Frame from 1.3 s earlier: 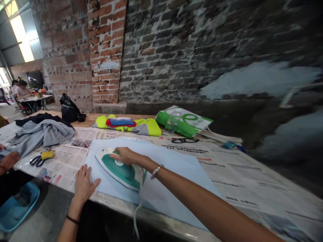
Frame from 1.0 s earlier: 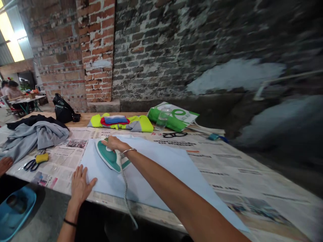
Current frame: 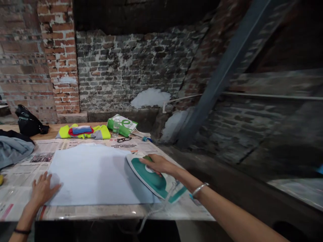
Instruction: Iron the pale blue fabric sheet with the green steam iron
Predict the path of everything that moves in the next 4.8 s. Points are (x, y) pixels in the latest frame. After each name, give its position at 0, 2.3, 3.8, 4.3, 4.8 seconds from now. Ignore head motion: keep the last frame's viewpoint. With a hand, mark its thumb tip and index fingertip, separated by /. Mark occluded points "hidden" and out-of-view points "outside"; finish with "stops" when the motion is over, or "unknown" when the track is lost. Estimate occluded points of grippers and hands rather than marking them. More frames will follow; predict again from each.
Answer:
green and white steam iron: (153, 178) (148, 165) (172, 186) (166, 170) (161, 169)
left hand: (57, 183)/(52, 175) (102, 158)/(96, 152) (62, 184)/(57, 174) (139, 201)/(144, 190) (148, 199)/(149, 196)
right hand: (139, 158)/(148, 165) (138, 147)/(143, 154) (159, 163)/(168, 172) (155, 150)/(162, 159) (150, 150)/(156, 158)

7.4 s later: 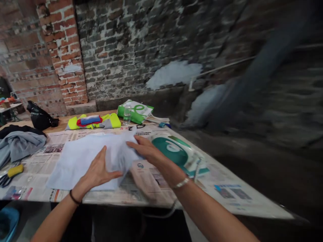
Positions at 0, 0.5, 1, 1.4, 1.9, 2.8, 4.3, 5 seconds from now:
green and white steam iron: (174, 154) (174, 154) (174, 154) (174, 154) (174, 155) (134, 171) (115, 160) (106, 161)
pale blue fabric sheet: (91, 161) (89, 152) (91, 153) (104, 167) stops
left hand: (117, 173)/(104, 148) (106, 125)/(106, 122) (126, 137)/(121, 132) (148, 189)/(143, 171) (101, 177)/(96, 165) (101, 177)/(96, 165) (82, 183)/(69, 171) unknown

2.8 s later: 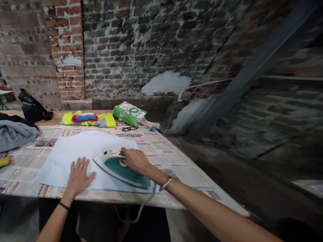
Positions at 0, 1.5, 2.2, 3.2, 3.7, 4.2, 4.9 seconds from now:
green and white steam iron: (124, 169) (107, 157) (98, 158) (81, 151) (76, 155) (102, 160) (150, 171)
left hand: (94, 173)/(88, 161) (73, 178)/(61, 165) unknown
right hand: (122, 159)/(123, 156) (106, 149)/(104, 145) (95, 151)/(94, 148) (79, 141)/(79, 141) (74, 145)/(73, 143) unknown

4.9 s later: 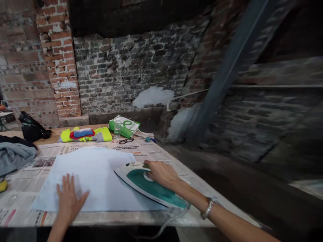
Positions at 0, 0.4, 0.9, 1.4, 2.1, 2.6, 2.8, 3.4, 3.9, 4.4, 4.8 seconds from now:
green and white steam iron: (152, 186) (127, 168) (121, 152) (111, 160) (117, 166) (139, 181) (143, 179) (147, 183) (145, 184) (130, 194) (127, 192)
left hand: (84, 192)/(72, 177) (118, 195)/(105, 178) (123, 198)/(107, 178) (122, 199)/(107, 179) (107, 193)/(101, 179) (65, 195)/(56, 186) (55, 194)/(48, 188) (42, 197)/(39, 193) (37, 203)/(35, 201) (51, 192)/(52, 185) (62, 196)/(57, 186)
right hand: (149, 171)/(145, 167) (127, 158)/(124, 155) (120, 145)/(118, 142) (111, 152)/(110, 149) (117, 157)/(117, 154) (140, 168)/(137, 166) (141, 166)/(139, 161) (136, 165)/(137, 165) (141, 169)/(138, 168) (128, 184)/(125, 184) (128, 182)/(126, 181)

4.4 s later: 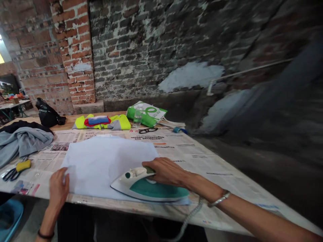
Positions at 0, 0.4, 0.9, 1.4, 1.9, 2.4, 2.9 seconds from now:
green and white steam iron: (150, 186) (147, 183) (136, 179) (128, 177) (142, 156) (163, 158) (134, 178)
left hand: (67, 175)/(68, 169) (77, 179)/(72, 169) (80, 155)/(72, 150) (77, 179)/(71, 167) (79, 178)/(73, 165) stops
right hand: (149, 176)/(146, 175) (149, 174)/(146, 172) (136, 169)/(133, 165) (131, 166)/(129, 163) (146, 141)/(143, 142) (166, 145)/(165, 141) (136, 166)/(132, 161)

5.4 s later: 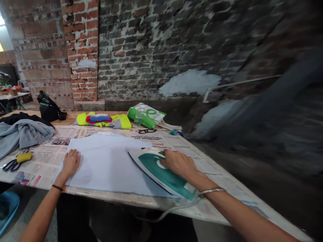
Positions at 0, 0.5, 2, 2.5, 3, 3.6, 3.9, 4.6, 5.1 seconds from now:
green and white steam iron: (163, 173) (167, 173) (160, 162) (124, 159) (118, 158) (92, 145) (107, 157) (161, 153) (163, 178)
left hand: (78, 157)/(79, 153) (79, 147)/(78, 142) (115, 191)/(115, 176) (119, 206)/(111, 183) (101, 205)/(93, 178) (84, 188)/(90, 176) (84, 189)/(90, 177) (95, 196)/(94, 179) (142, 201)/(137, 187)
right hand: (162, 159)/(163, 158) (153, 157)/(161, 162) (146, 149)/(156, 153) (115, 146)/(120, 148) (106, 151)/(114, 152) (86, 141)/(87, 138) (98, 148)/(103, 146) (153, 138)/(160, 144) (151, 161)/(155, 160)

